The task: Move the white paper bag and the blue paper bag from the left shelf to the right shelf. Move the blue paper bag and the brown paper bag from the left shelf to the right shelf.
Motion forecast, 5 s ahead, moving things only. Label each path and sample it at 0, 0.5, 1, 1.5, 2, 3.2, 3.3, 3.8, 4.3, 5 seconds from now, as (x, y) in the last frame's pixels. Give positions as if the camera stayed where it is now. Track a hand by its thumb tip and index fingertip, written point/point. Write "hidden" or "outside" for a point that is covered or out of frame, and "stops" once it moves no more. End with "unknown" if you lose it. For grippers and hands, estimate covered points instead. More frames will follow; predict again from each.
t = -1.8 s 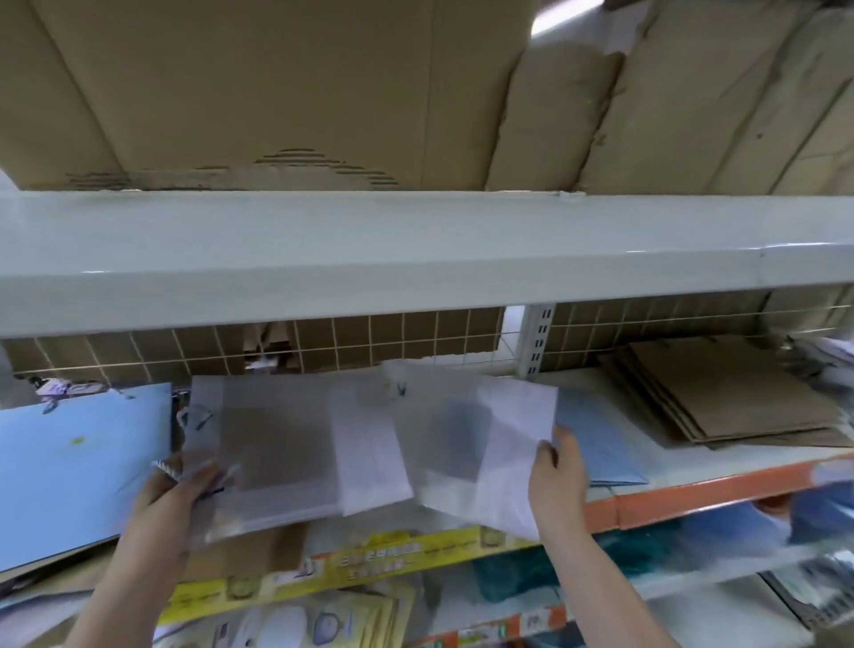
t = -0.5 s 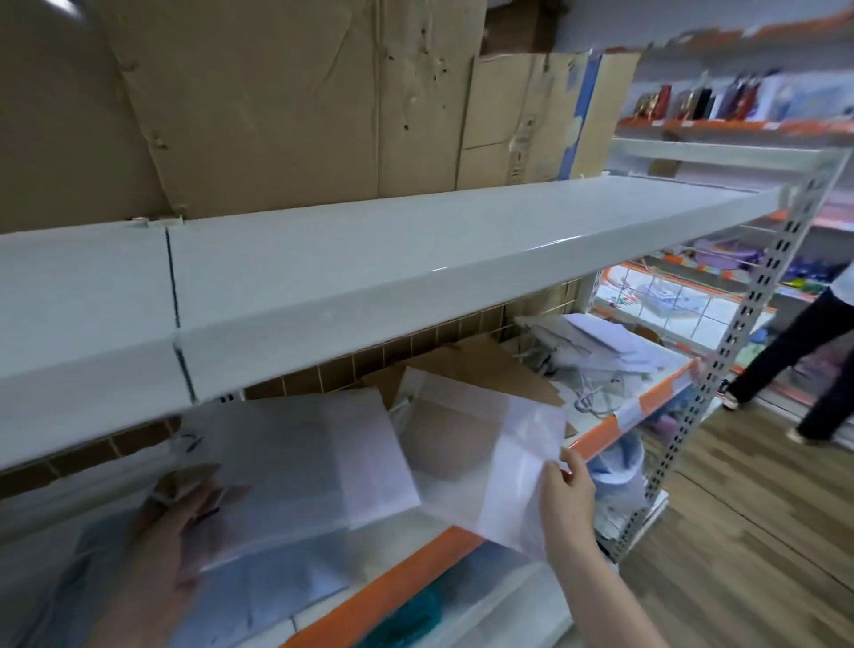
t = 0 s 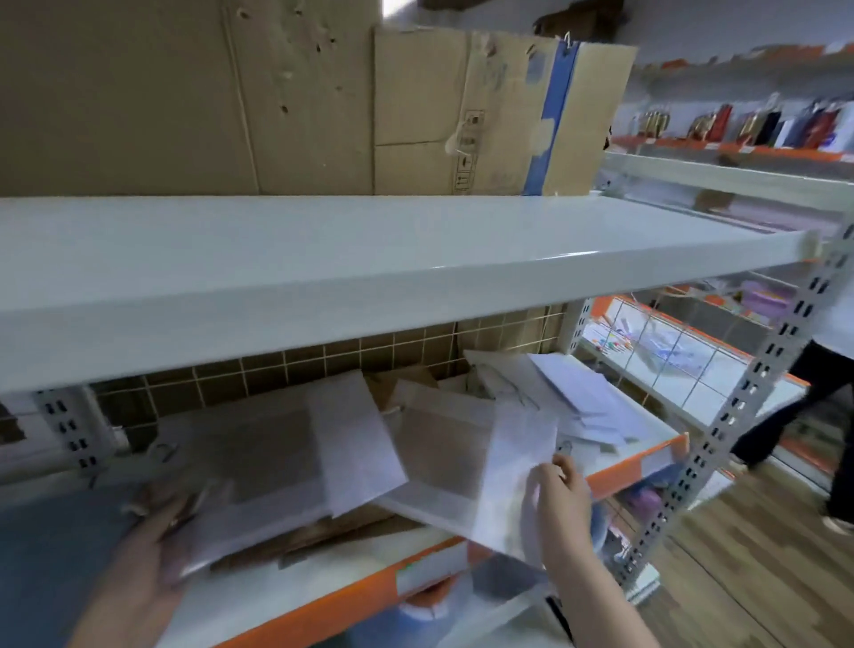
translucent white bag with rope handles: hidden (438, 429) (515, 386) (538, 384) (528, 390) stops
translucent white bag with rope handles: (470, 468) (552, 402) (582, 384) (607, 383) (607, 383) hidden hidden hidden hidden hidden
right hand: (541, 478)/(537, 476) (604, 405)/(614, 400) (585, 411)/(575, 410) (590, 410)/(580, 396) (585, 406)/(578, 395) (263, 576)/(272, 530) (192, 630)/(202, 571) outside outside outside

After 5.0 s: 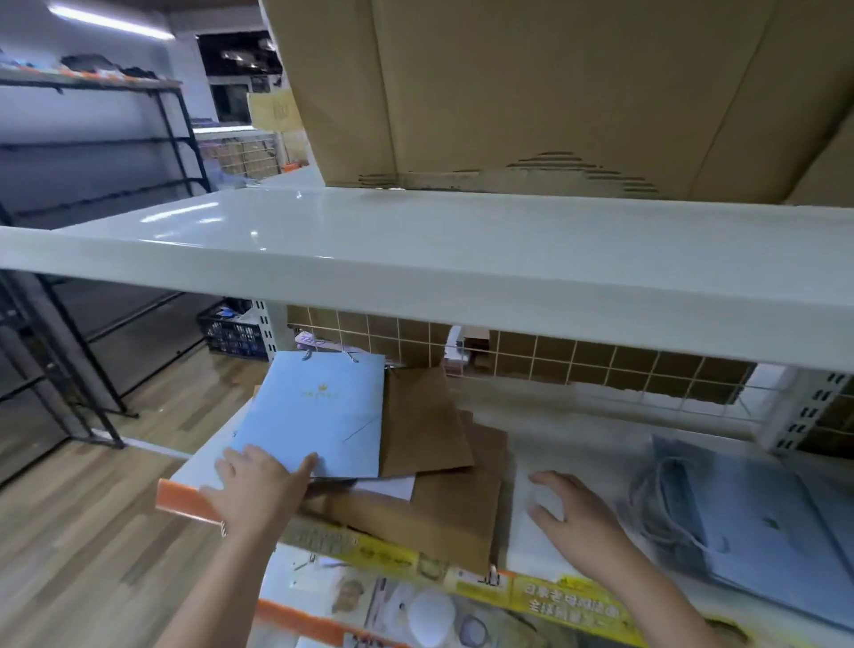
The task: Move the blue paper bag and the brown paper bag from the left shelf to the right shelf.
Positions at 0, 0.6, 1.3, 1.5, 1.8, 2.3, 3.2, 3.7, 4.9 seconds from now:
light blue Prince paper bag: (318, 412) (272, 417) (292, 429) (312, 422) (368, 422) (480, 469) (754, 511) (742, 508) (782, 517)
brown kraft paper bag: (422, 421) (400, 424) (426, 425) (465, 420) (542, 440) (763, 541) outside outside outside
left hand: (312, 448)/(248, 455) (233, 428)/(204, 438) (235, 442)/(226, 425) (248, 443)/(250, 423) (311, 430)/(304, 420) (439, 507)/(437, 489) (779, 545)/(733, 513) (776, 539)/(734, 514) outside/(851, 562)
right hand: (528, 498)/(525, 472) (438, 462)/(464, 435) (463, 444)/(469, 432) (518, 455)/(531, 434) (619, 504)/(636, 478) outside outside outside outside

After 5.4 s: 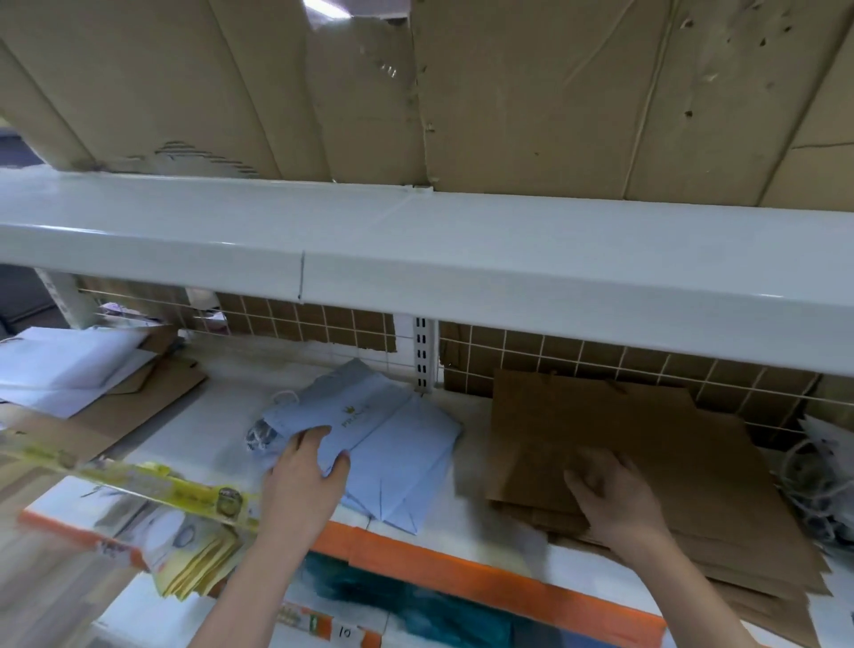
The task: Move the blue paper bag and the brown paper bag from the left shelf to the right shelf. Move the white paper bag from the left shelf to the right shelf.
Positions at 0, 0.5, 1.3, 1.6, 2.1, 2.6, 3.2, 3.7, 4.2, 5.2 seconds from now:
translucent white bag with rope handles: (67, 357) (67, 357) (67, 357) (67, 357) (88, 364) (100, 366) (37, 320) (89, 356) (168, 412) hidden
translucent white bag with rope handles: (83, 393) (83, 393) (83, 393) (83, 393) (83, 393) (71, 395) (103, 370) (162, 415) (261, 497) hidden
left hand: (345, 449)/(330, 425) (112, 451)/(117, 426) outside outside outside outside outside outside (43, 432)/(37, 407) unknown
right hand: (566, 472)/(570, 451) (322, 456)/(341, 426) (140, 413)/(162, 391) (119, 396)/(138, 382) (88, 397)/(118, 391) (72, 399)/(73, 403) (111, 409)/(117, 389) (158, 482)/(178, 457) (276, 608)/(295, 571) unknown

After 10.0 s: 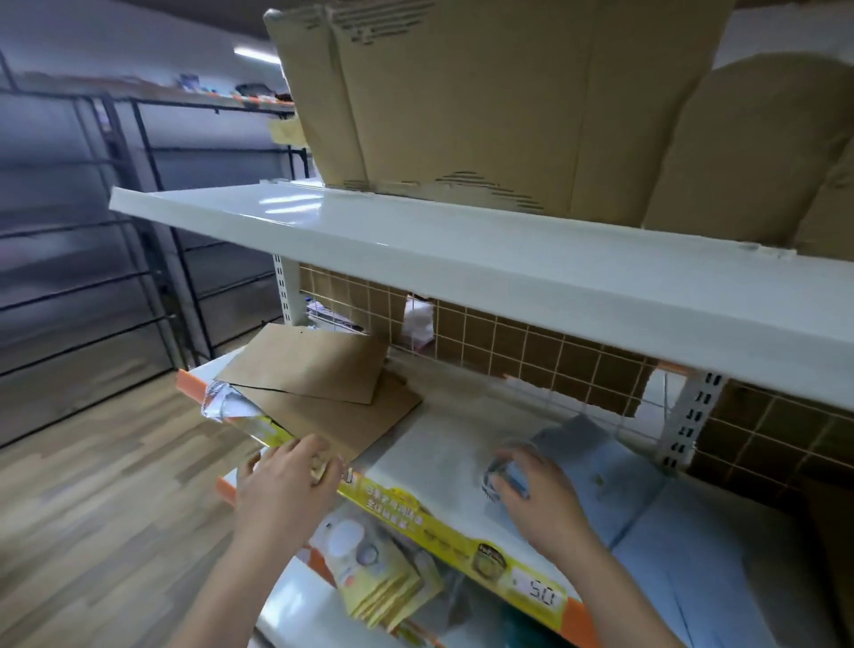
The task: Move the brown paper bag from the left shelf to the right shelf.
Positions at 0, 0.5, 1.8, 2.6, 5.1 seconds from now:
brown kraft paper bag: (307, 362) (307, 362) (312, 356) (386, 398) outside
brown kraft paper bag: (340, 417) (340, 417) (337, 420) (454, 508) outside
left hand: (333, 454)/(329, 449) (280, 394)/(267, 388) (240, 349)/(244, 325) (297, 398)/(297, 371) outside
right hand: (492, 471)/(489, 453) (410, 431)/(412, 419) (364, 425)/(392, 404) (514, 553)/(520, 536) outside

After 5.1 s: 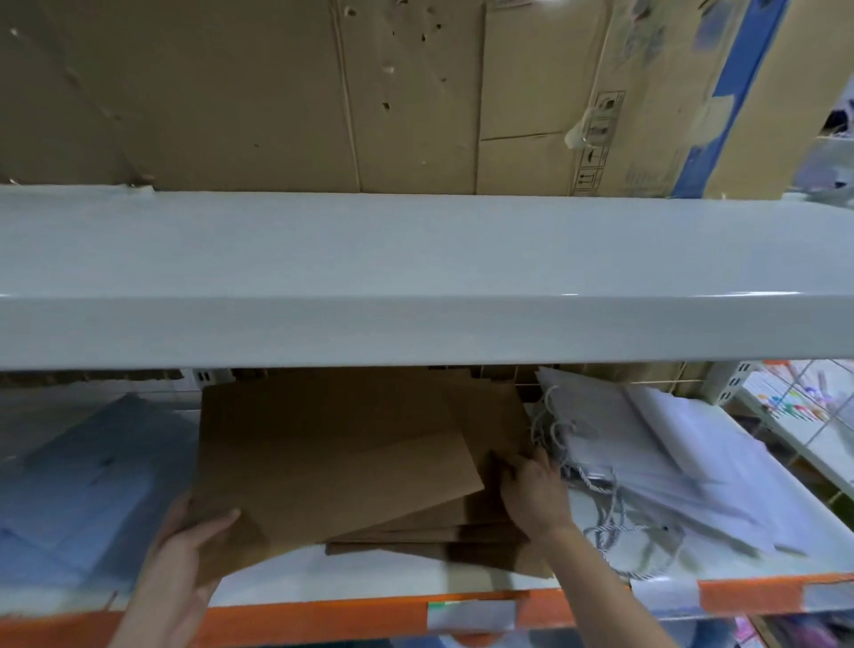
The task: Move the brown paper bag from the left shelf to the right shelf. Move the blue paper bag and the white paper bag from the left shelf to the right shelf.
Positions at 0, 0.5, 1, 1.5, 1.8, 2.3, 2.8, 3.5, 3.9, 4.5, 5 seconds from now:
brown kraft paper bag: (334, 461) (410, 447) (411, 448) (438, 432) (438, 432) (438, 432) hidden hidden hidden hidden hidden
left hand: (244, 507)/(228, 474) (345, 450)/(316, 412) (331, 459)/(317, 435) (130, 499)/(138, 478) outside outside outside outside outside outside outside
right hand: (506, 465)/(497, 453) (506, 480)/(508, 447) (480, 479)/(501, 446) (351, 480)/(362, 449) (185, 528)/(208, 483) outside outside outside outside outside outside

